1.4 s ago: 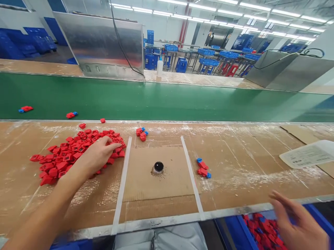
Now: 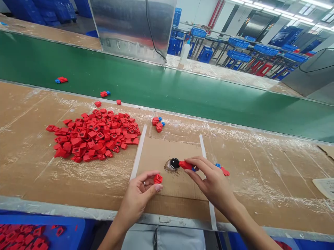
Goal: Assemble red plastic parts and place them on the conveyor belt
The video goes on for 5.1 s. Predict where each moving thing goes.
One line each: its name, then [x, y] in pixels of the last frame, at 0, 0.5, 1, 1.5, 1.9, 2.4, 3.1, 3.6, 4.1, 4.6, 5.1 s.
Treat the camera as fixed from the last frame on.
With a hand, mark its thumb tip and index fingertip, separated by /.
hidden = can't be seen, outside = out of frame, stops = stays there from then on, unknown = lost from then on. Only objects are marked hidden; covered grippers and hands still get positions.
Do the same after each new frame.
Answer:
red plastic part with blue tip: [187, 165] [184, 167] [184, 167] [179, 177] [171, 186] [167, 191] [171, 190] hidden hidden hidden hidden
red plastic part with blue tip: [223, 170] [223, 170] [223, 170] [223, 170] [223, 170] [223, 170] [223, 170] [223, 170] [223, 170] [219, 166] [212, 162]
small red hollow plastic block: [158, 179] [158, 183] [159, 184] [160, 187] [161, 188] [160, 192] [164, 191] hidden hidden hidden hidden
small red hollow plastic block: hidden hidden hidden hidden hidden hidden hidden hidden hidden [140, 169] [160, 181]
left hand: [163, 185]/[161, 172] [164, 188]/[162, 177] [164, 191]/[163, 179] [163, 194]/[163, 180] [165, 196]/[165, 182] [164, 197]/[168, 189] [168, 199]/[168, 180] [122, 147]/[125, 144] [130, 155]/[135, 153] [143, 173]/[144, 164] [163, 188]/[164, 177]
right hand: [188, 169]/[184, 163] [185, 171]/[181, 165] [184, 170]/[179, 165] [179, 181]/[176, 175] [172, 190]/[168, 184] [170, 195]/[165, 194] [176, 195]/[173, 189] unknown

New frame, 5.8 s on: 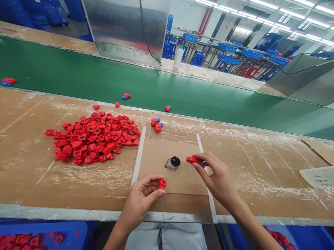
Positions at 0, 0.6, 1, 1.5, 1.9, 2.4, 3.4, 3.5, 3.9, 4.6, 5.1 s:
red plastic part with blue tip: [194, 160] [184, 164] [183, 165] [181, 172] [172, 185] [168, 191] hidden hidden hidden hidden hidden
red plastic part with blue tip: [168, 108] [168, 108] [168, 108] [168, 108] [168, 108] [168, 108] [168, 108] [168, 108] [168, 108] [223, 105] [247, 161]
small red hollow plastic block: [162, 184] [162, 186] [162, 187] [163, 186] [164, 188] [164, 193] hidden hidden hidden hidden hidden
small red hollow plastic block: hidden hidden hidden hidden hidden hidden hidden hidden hidden [129, 156] [136, 163]
left hand: [165, 190]/[164, 178] [166, 191]/[164, 177] [166, 193]/[166, 182] [166, 193]/[167, 183] [168, 197]/[171, 183] [165, 199]/[172, 195] [126, 147]/[127, 144] [126, 145]/[127, 142] [134, 139]/[136, 144] [129, 154]/[130, 156] [132, 164]/[141, 160]
right hand: [195, 162]/[192, 158] [185, 167]/[182, 162] [184, 168]/[181, 162] [182, 175]/[180, 169] [174, 189]/[170, 181] [174, 196]/[167, 195] unknown

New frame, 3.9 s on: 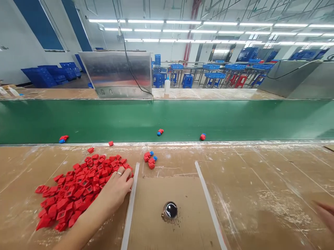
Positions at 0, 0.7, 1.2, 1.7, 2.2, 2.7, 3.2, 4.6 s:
red plastic part with blue tip: [202, 137] [219, 145] [241, 193] [196, 212] [189, 210] [189, 210] [188, 216] outside
small red hollow plastic block: hidden [120, 212] [127, 223] [135, 235] [156, 244] outside outside outside
left hand: [128, 184]/[131, 189] [119, 211]/[123, 209] [125, 220]/[137, 211] [137, 239]/[138, 224] outside/[164, 235] outside outside/[170, 241] outside

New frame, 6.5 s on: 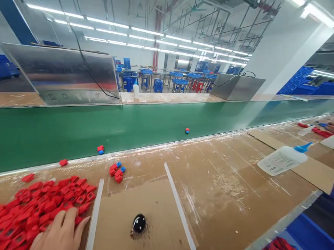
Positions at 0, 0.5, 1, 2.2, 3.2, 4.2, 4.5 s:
red plastic part with blue tip: [187, 131] [189, 135] [202, 160] [170, 204] [170, 204] [170, 243] [170, 245]
small red hollow plastic block: hidden hidden [91, 247] outside outside outside outside

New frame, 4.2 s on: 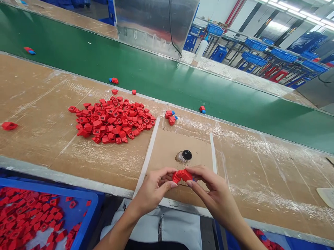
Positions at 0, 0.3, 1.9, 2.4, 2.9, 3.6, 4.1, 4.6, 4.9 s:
red plastic part with blue tip: [202, 110] [202, 110] [202, 110] [202, 110] [230, 116] [213, 161] [198, 157] [197, 158] [195, 158]
small red hollow plastic block: hidden hidden hidden hidden [148, 150] [172, 162] [173, 170] stops
left hand: [177, 182]/[182, 172] [178, 184]/[183, 175] [151, 121]/[149, 120] [155, 117]/[154, 116] [155, 151]/[154, 145] [177, 165]/[177, 158] [177, 176]/[179, 169] [178, 178]/[180, 172] [180, 179]/[179, 178]

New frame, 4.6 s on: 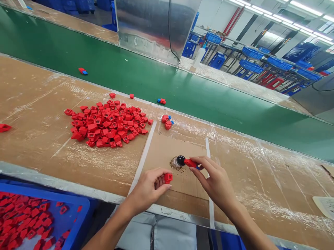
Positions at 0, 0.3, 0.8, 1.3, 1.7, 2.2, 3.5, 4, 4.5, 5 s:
red plastic part with blue tip: [192, 164] [190, 164] [190, 163] [189, 167] [180, 181] [177, 185] [176, 183] hidden hidden hidden
red plastic part with blue tip: [162, 101] [162, 101] [162, 101] [162, 101] [162, 101] [162, 101] [162, 101] [162, 101] [162, 101] [214, 103]
small red hollow plastic block: hidden hidden hidden hidden hidden hidden hidden [145, 129] [144, 136] [143, 143]
left hand: [171, 185]/[174, 178] [173, 186]/[173, 184] [173, 189]/[170, 191] [172, 192]/[175, 184] [173, 192]/[177, 185] [172, 192]/[177, 188] [171, 191]/[173, 191] [143, 128]/[145, 128] [142, 133]/[146, 136] [130, 147]/[139, 149]
right hand: [192, 166]/[189, 161] [190, 166]/[187, 161] [190, 167]/[186, 161] [190, 171]/[187, 164] [182, 185]/[179, 177] [178, 189]/[175, 181] [175, 186]/[170, 185] unknown

